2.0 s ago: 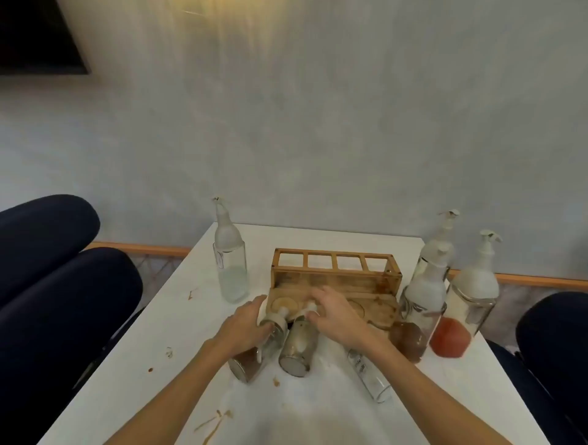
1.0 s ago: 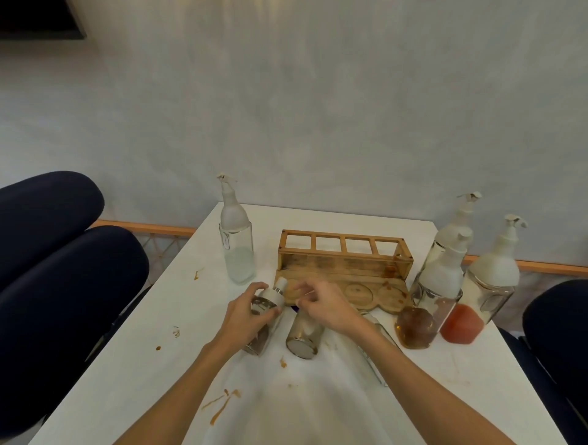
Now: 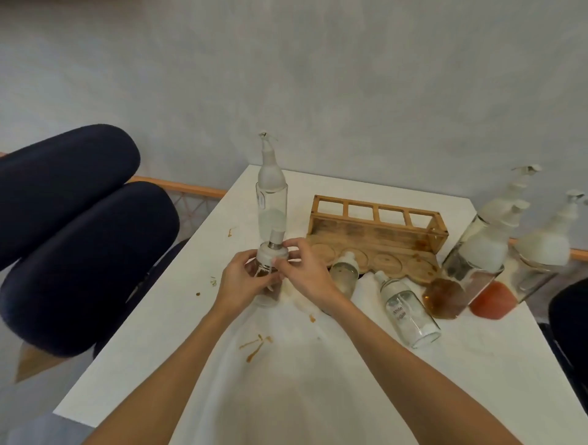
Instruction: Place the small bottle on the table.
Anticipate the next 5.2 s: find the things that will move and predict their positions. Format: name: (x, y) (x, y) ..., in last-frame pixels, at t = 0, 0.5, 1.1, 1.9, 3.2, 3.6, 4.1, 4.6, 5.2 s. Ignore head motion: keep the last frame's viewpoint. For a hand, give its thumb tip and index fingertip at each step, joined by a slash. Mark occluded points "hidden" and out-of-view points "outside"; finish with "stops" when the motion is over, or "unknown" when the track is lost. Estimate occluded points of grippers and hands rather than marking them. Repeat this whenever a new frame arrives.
small glass jar of brown spice: (269, 271) (216, 281) (206, 305) stops
small glass jar of beige spice: (343, 278) (343, 278) (343, 278) (343, 278) (338, 283) (316, 282) (283, 301) (260, 313) (254, 315)
left hand: (283, 276)/(266, 252) (220, 296)/(213, 265) (211, 321)/(208, 284) (177, 243)/(177, 207) (353, 288)/(336, 282) (324, 300)/(308, 269) (290, 329)/(274, 290) (266, 343)/(251, 304) (251, 325)/(233, 281)
right hand: (275, 259)/(283, 245) (213, 282)/(223, 262) (202, 309)/(212, 275) (261, 277)/(268, 252) (345, 260)/(352, 260) (327, 261)/(335, 256) (280, 300)/(294, 273) (253, 326)/(269, 291) (252, 325)/(270, 281)

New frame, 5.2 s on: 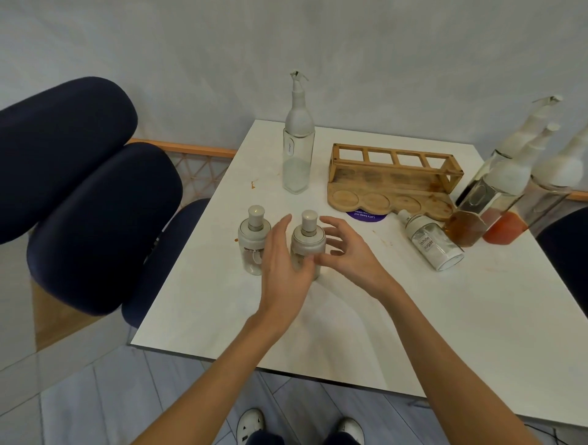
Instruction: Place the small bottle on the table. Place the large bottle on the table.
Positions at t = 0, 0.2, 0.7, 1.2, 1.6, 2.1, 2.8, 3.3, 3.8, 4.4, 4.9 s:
small glass jar of white salt: (433, 241) (433, 241) (425, 241) (413, 239) (405, 232) (372, 247) (359, 261) (362, 268) stops
tall bottle of clear liquid: (298, 138) (298, 138) (298, 138) (298, 138) (298, 138) (298, 138) (298, 138) (298, 138) (298, 138) (299, 140) (273, 155)
left hand: (312, 251)/(290, 214) (331, 228)/(327, 190) (422, 236)/(401, 218) (431, 218)/(410, 221) (425, 216)/(403, 210) (391, 245)/(375, 223) (374, 274)/(363, 238) (363, 177)/(355, 146) (289, 150)/(275, 138) (297, 166)/(293, 145) (279, 179)/(274, 153)
right hand: (308, 254)/(318, 217) (340, 232)/(348, 207) (434, 241)/(437, 219) (418, 245)/(438, 219) (411, 244)/(434, 207) (364, 267)/(384, 226) (350, 282)/(367, 242) (404, 218)/(408, 189) (345, 145)/(344, 124) (286, 147)/(303, 133) (266, 165)/(277, 145)

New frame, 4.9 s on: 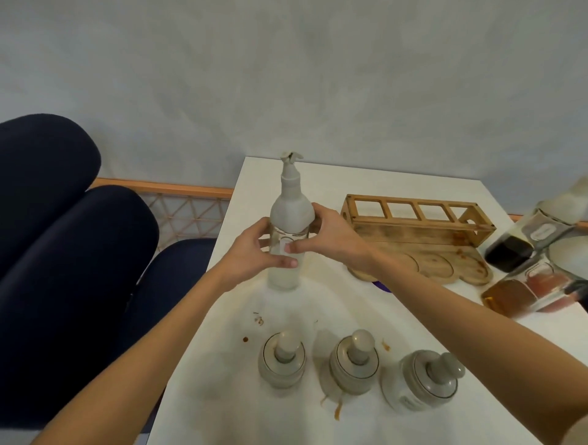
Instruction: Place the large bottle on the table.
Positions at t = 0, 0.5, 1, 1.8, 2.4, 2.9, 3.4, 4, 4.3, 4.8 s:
tall bottle of clear liquid: (289, 229) (269, 259) (268, 266) stops
tall bottle of amber liquid: (547, 273) (547, 273) (547, 273) (547, 273) (558, 271) (543, 270) (494, 251) (366, 268) (344, 273) (335, 271)
left hand: (300, 262)/(287, 222) (282, 295)/(265, 251) (262, 298)/(260, 247) (472, 227)/(491, 179) outside/(547, 250) (578, 299)/(544, 252) (527, 285)/(511, 233) (375, 298)/(363, 254) (346, 305)/(340, 263) (339, 302)/(324, 259)
right hand: (284, 247)/(293, 216) (268, 284)/(271, 244) (280, 291)/(275, 247) (540, 244)/(530, 223) outside (560, 295)/(584, 274) (497, 287)/(502, 239) (364, 310)/(365, 245) (341, 310)/(348, 255) (328, 309)/(340, 259)

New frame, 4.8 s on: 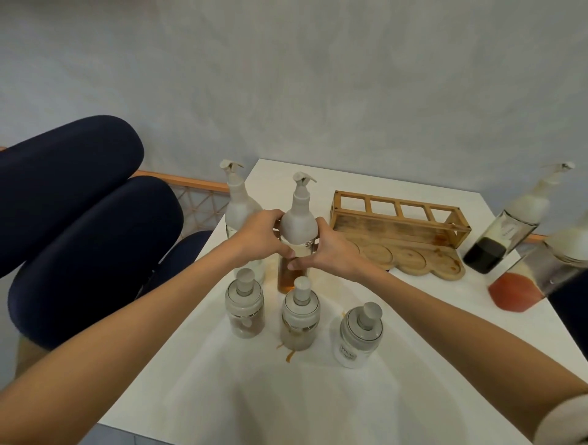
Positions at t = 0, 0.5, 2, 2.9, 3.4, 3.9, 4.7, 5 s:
tall bottle of red sauce: (551, 262) (551, 262) (560, 259) (405, 235) (356, 249) (348, 248) stops
left hand: (294, 259)/(290, 228) (297, 241)/(281, 190) (557, 299)/(515, 254) (389, 260)/(396, 240) (347, 267)/(342, 250) (347, 268)/(334, 254) (545, 292)/(526, 261) (531, 266)/(490, 235)
right hand: (286, 265)/(305, 231) (313, 263)/(321, 220) (534, 265)/(569, 256) (395, 253)/(413, 229) (344, 268)/(360, 233) (337, 271)/(354, 232) (549, 261)/(553, 249) (535, 246)/(559, 232)

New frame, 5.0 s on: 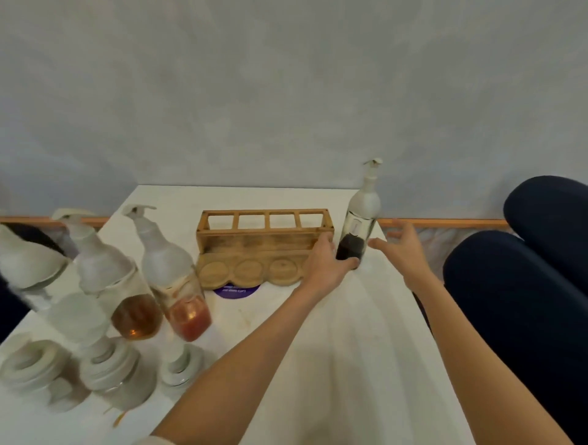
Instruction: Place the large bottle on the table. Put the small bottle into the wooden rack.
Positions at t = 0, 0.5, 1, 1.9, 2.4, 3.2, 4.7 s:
small glass jar of white salt: (182, 369) (182, 369) (182, 369) (182, 369) (182, 369) (185, 379) (265, 371)
tall bottle of dark sauce: (359, 218) (360, 218) (340, 229) (241, 278) stops
left hand: (362, 260)/(333, 235) (369, 244)/(350, 222) (350, 256)/(332, 233) (257, 315)/(227, 284) (239, 319)/(219, 275) (204, 408)/(181, 367) (257, 428)/(297, 360)
right hand: (368, 240)/(390, 222) (351, 233)/(366, 217) (332, 245)/(348, 225) (226, 303)/(250, 267) (255, 300)/(266, 273) (164, 406)/(199, 337) (265, 350)/(246, 306)

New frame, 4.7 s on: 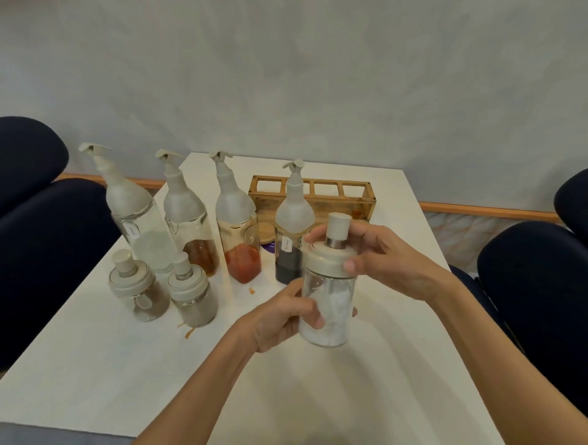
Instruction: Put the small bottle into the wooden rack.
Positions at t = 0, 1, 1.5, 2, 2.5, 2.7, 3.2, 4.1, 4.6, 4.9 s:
small glass jar of white salt: (328, 289) (324, 292) (314, 299) (308, 298) (312, 276) (315, 278) (310, 280) (392, 213) (363, 212) (360, 216)
left hand: (322, 328)/(350, 291) (342, 313)/(344, 291) (326, 301)/(360, 311) (321, 305)/(352, 303) (328, 309)/(323, 261) (330, 314)/(321, 263) (328, 312)/(319, 264) (415, 235)/(387, 204) (372, 229)/(362, 201) (370, 233)/(359, 204)
right hand: (332, 268)/(313, 237) (311, 265)/(313, 249) (328, 270)/(288, 251) (308, 280)/(279, 258) (342, 240)/(326, 187) (327, 248)/(319, 237) (314, 253)/(311, 245) (388, 226)/(392, 198) (360, 216)/(365, 196) (357, 220)/(363, 198)

